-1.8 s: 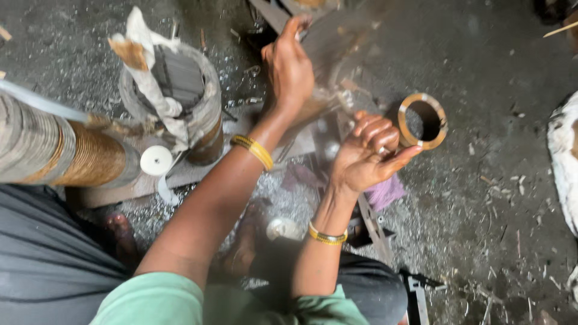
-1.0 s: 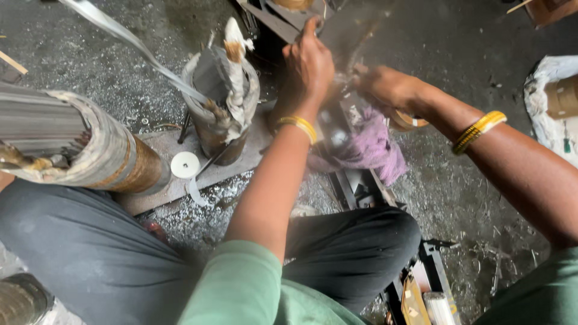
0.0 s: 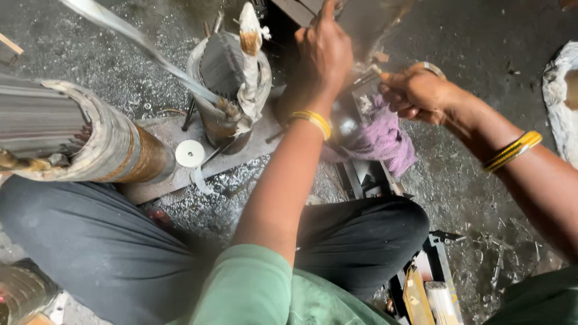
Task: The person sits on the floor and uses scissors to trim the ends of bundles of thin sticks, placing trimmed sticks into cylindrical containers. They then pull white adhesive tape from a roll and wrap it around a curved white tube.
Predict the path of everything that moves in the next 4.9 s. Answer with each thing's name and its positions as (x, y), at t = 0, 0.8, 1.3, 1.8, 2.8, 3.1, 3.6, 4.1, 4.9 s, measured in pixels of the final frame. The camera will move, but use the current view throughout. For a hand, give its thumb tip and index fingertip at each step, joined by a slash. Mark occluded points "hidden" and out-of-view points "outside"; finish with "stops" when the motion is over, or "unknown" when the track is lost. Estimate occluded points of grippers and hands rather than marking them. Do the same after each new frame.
left hand: (331, 21)/outside (328, 23)/(332, 6) (330, 14)/(332, 8) (330, 18)/(329, 26) (322, 17)/(322, 24) unknown
right hand: (388, 83)/(386, 91) (385, 84)/(389, 102) (374, 76)/(371, 64) (365, 87)/(373, 85) (375, 93)/(369, 103) (367, 81)/(377, 83) (336, 166)/(332, 156) (428, 197)/(434, 176) (364, 126)/(385, 100)

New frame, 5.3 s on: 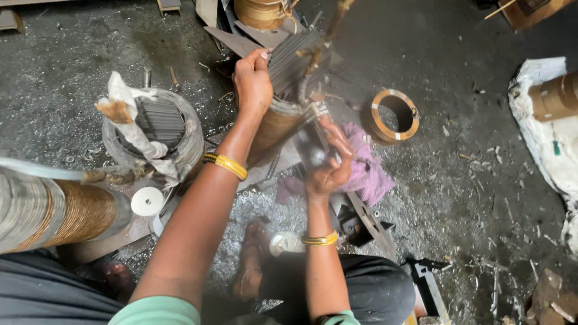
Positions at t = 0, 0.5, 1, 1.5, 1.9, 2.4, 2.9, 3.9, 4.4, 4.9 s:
white tape roll: (147, 201) (147, 201) (147, 201) (143, 201) (148, 192) (115, 222) stops
small tub of white paste: (285, 244) (285, 244) (285, 244) (285, 244) (285, 243) (285, 234) (212, 227) (198, 239) (201, 237) (201, 245)
right hand: (335, 161)/(329, 138) (368, 79)/(350, 86) (349, 123)/(348, 119) (239, 217)/(245, 210) (300, 237)/(311, 233) (298, 229)/(307, 226) (227, 213)/(232, 210) (208, 247)/(190, 226) (205, 249)/(191, 227) (208, 245)/(205, 226)

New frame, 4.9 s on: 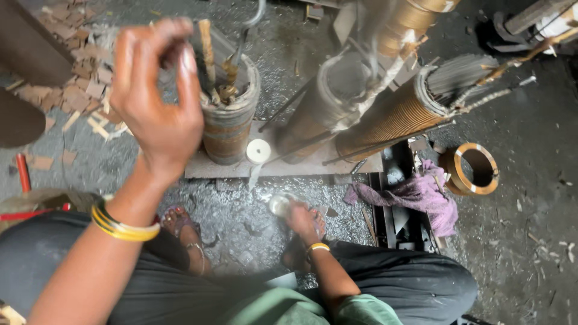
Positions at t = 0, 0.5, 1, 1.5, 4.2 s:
white cloth strip: (384, 81) (384, 81) (387, 22) (406, 42) (374, 81)
left hand: (189, 63)/(192, 42) (338, 115)/(345, 95) (304, 138)/(311, 133) (308, 146)/(311, 143) (323, 177)/(327, 172)
right hand: (284, 209)/(287, 193) (350, 131)/(382, 114) (388, 51)/(396, 44) (419, 80)/(419, 69) outside

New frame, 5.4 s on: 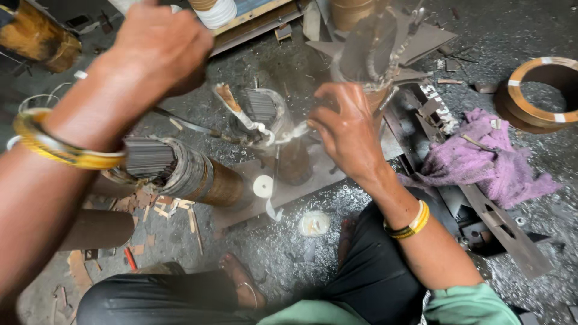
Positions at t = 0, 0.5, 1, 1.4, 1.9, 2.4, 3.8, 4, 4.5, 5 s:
white cloth strip: (266, 135) (266, 135) (268, 134) (270, 132) (274, 135) (257, 129) (150, 255) (194, 254) stops
left hand: (201, 63)/(192, 65) (183, 64)/(179, 51) (240, 61)/(245, 49) (270, 90)/(277, 85) (215, 108)/(218, 100) (161, 95)/(162, 87) (104, 249)/(102, 240) (122, 194)/(115, 184) (151, 160)/(129, 143) (163, 155)/(139, 150)
right hand: (313, 129)/(315, 119) (312, 126)/(314, 117) (311, 123)/(313, 113) (313, 116)/(315, 108) (325, 116)/(328, 109) (335, 112)/(336, 104) (239, 216)/(222, 211) (203, 222)/(183, 215) (202, 215)/(193, 201) (220, 208)/(210, 194)

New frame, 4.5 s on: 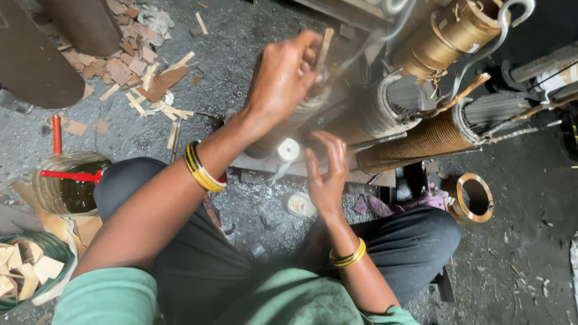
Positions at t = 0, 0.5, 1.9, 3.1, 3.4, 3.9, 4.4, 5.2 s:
left hand: (318, 74)/(320, 43) (314, 75)/(309, 54) (316, 86)/(315, 87) (317, 68)/(310, 54) (321, 67)/(311, 53) (305, 60)/(307, 50) (347, 140)/(358, 133) (283, 192)/(284, 182)
right hand: (308, 152)/(314, 135) (320, 156)/(326, 139) (343, 136)/(360, 116) (337, 83)/(345, 80) (343, 122)/(345, 120) (388, 154)/(418, 141) (384, 153)/(433, 135) (360, 129)/(390, 105)

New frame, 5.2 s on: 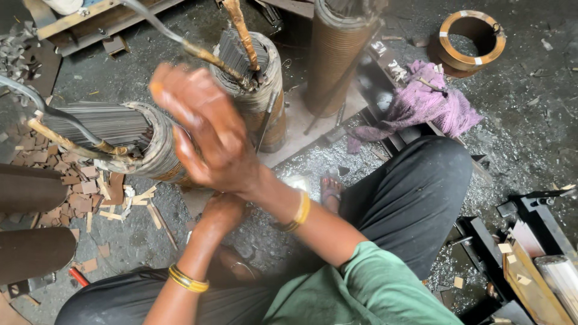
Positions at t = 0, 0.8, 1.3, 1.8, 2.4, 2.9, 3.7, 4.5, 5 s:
left hand: (247, 202)/(245, 191) (239, 199)/(241, 195) (243, 183)/(249, 182) (261, 180)/(266, 178) (263, 180)/(268, 179) (269, 178)/(273, 181) (226, 91)/(218, 75) (231, 38)/(238, 37) (236, 41)/(239, 31)
right hand: (190, 140)/(165, 110) (289, 204)/(271, 186) (273, 156)/(274, 128) (238, 17)/(172, 32) (237, 11)/(193, 76) (301, 56)/(272, 64) (274, 48)/(256, 48) outside (228, 45)/outside

